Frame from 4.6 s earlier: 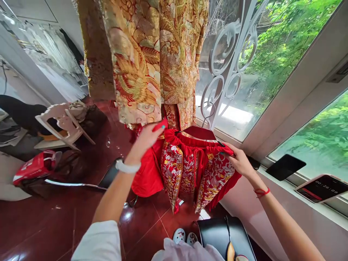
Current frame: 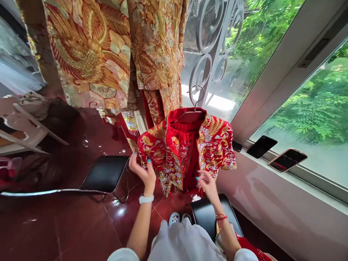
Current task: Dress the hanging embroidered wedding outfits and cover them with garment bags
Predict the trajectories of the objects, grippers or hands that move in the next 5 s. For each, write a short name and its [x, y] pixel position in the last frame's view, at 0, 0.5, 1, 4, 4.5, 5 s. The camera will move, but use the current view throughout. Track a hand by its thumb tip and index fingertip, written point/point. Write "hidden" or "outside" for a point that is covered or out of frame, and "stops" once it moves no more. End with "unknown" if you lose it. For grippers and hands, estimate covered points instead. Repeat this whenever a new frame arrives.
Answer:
red embroidered jacket: [185, 152] [183, 154] [187, 166] [184, 157] [183, 153] [184, 152]
left hand: [152, 163]/[144, 157] [179, 191]/[177, 189] [185, 208]/[185, 202] [183, 199]/[180, 196] [167, 189]/[164, 188] [141, 121]/[143, 125]
right hand: [200, 180]/[199, 174] [197, 181]/[199, 182] [192, 208]/[190, 203] [183, 186]/[187, 191] [194, 133]/[191, 141] [226, 130]/[220, 128]

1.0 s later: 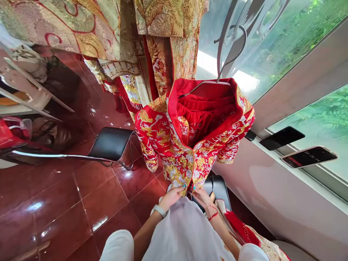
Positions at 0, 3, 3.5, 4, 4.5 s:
red embroidered jacket: [191, 149] [189, 139] [191, 136] stops
left hand: [185, 187]/[185, 182] [183, 179]/[181, 175] [169, 168]/[166, 166] [142, 90]/[145, 96] [139, 114]/[138, 106]
right hand: [192, 189]/[191, 183] [186, 168]/[190, 174] [213, 113]/[206, 124] [251, 114]/[242, 111] [250, 122]/[244, 118]

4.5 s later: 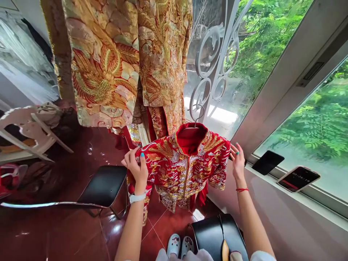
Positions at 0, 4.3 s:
wooden hanger with black arms: [225, 250] [210, 199]
left hand: [141, 153]/[141, 147] [190, 207]/[189, 209]
right hand: [232, 150]/[228, 147] [216, 155]/[209, 163]

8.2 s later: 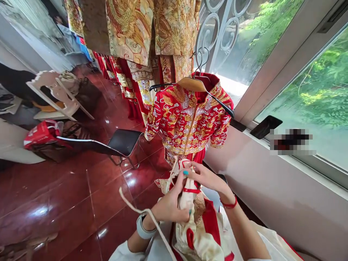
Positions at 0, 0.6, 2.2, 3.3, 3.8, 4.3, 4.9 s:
wooden hanger with black arms: [192, 85] [192, 85] [192, 85] [193, 89] [204, 89] [200, 89] [196, 93]
cream skirt with red trim: [195, 217] [194, 182] [174, 159] hidden [164, 130] [166, 117] [170, 132]
left hand: [193, 214]/[190, 167] [168, 193]/[170, 187] [164, 131]/[173, 130] unknown
right hand: [186, 174]/[190, 175] [197, 141]/[199, 134] [195, 164]/[186, 150] [222, 108]/[224, 96] [243, 95]/[239, 95] [239, 97]/[232, 96] [232, 104]/[240, 90]

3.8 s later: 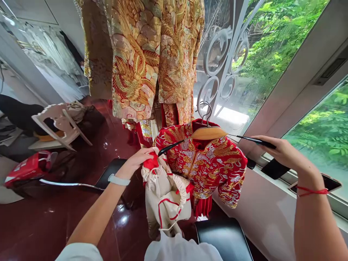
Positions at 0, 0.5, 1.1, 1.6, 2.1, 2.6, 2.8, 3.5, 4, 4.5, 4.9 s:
wooden hanger with black arms: [208, 133] [204, 133] [198, 132] [200, 133] [199, 131] [201, 134] [203, 135] [207, 134] [209, 132] [205, 132] [202, 132]
cream skirt with red trim: [165, 192] [166, 186] [172, 189] [173, 193] [191, 193] [200, 196] [200, 195] [218, 190] [219, 186] [216, 184] [205, 184]
left hand: [157, 160]/[160, 156] [168, 139]/[167, 139] [174, 136]/[174, 136] [174, 142]/[175, 143] [172, 142]/[176, 142] [177, 144]/[178, 145] [176, 145]/[178, 146] [181, 145]/[181, 145] [185, 145]/[188, 137] [238, 141]/[252, 137] [231, 143]/[237, 142]
right hand: [255, 145]/[248, 141] [249, 146]/[240, 142] [243, 154]/[251, 140] [182, 185]/[184, 179] [239, 175]/[240, 175] [262, 157]/[264, 157] [272, 142]/[270, 142] [309, 140]/[306, 137] [305, 135]/[296, 131] [287, 120]/[282, 119] [244, 142]/[239, 139]

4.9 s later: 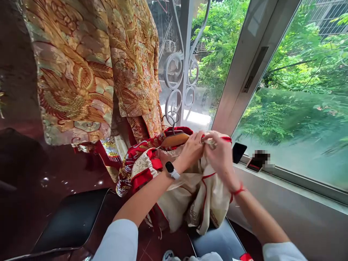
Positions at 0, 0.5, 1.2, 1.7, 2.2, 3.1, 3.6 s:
wooden hanger with black arms: [175, 140] [172, 141] [167, 142] stops
cream skirt with red trim: [188, 190] [178, 188] [162, 196] [167, 193] [172, 190] [173, 197] [173, 195]
left hand: [201, 144]/[206, 143] [147, 163]/[140, 158] [131, 146]/[138, 137] [142, 146]/[142, 146] [144, 144]/[146, 146] [145, 148]/[147, 148] [144, 149]/[145, 149]
right hand: [210, 142]/[206, 140] [203, 155]/[204, 147] [188, 156]/[193, 157] [194, 156]/[191, 152] [212, 158]/[212, 159] [216, 163]/[211, 162] [215, 169]/[208, 163]

